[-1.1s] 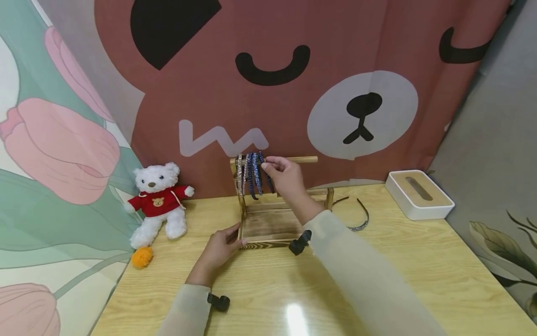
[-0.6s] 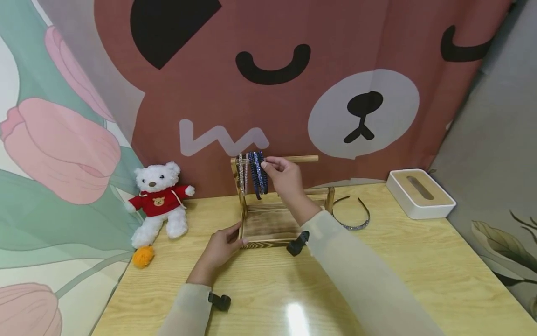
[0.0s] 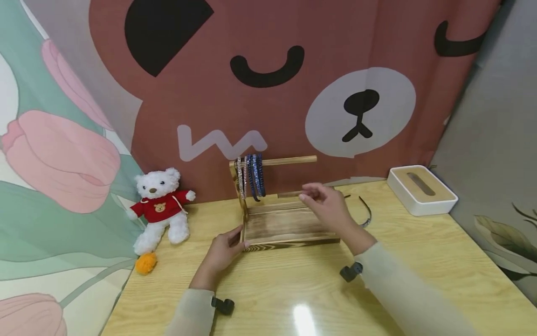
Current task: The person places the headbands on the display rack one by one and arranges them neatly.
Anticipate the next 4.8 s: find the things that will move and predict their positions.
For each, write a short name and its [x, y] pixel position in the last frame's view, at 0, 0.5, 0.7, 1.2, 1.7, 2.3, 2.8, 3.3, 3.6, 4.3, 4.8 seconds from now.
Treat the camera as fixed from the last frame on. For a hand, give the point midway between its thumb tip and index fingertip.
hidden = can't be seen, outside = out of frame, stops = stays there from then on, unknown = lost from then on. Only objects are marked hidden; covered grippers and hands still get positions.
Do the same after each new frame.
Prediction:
blue-silver rhinestone headband: [366, 223] [351, 226] [350, 226] [346, 218] [382, 190] [391, 164] [390, 160] [362, 159] [336, 152] [281, 159] [271, 167]
right hand: [303, 192] [358, 223] [358, 227] [359, 224] [380, 193] [393, 160] [390, 155] [361, 154] [337, 150] [280, 157] [269, 165]

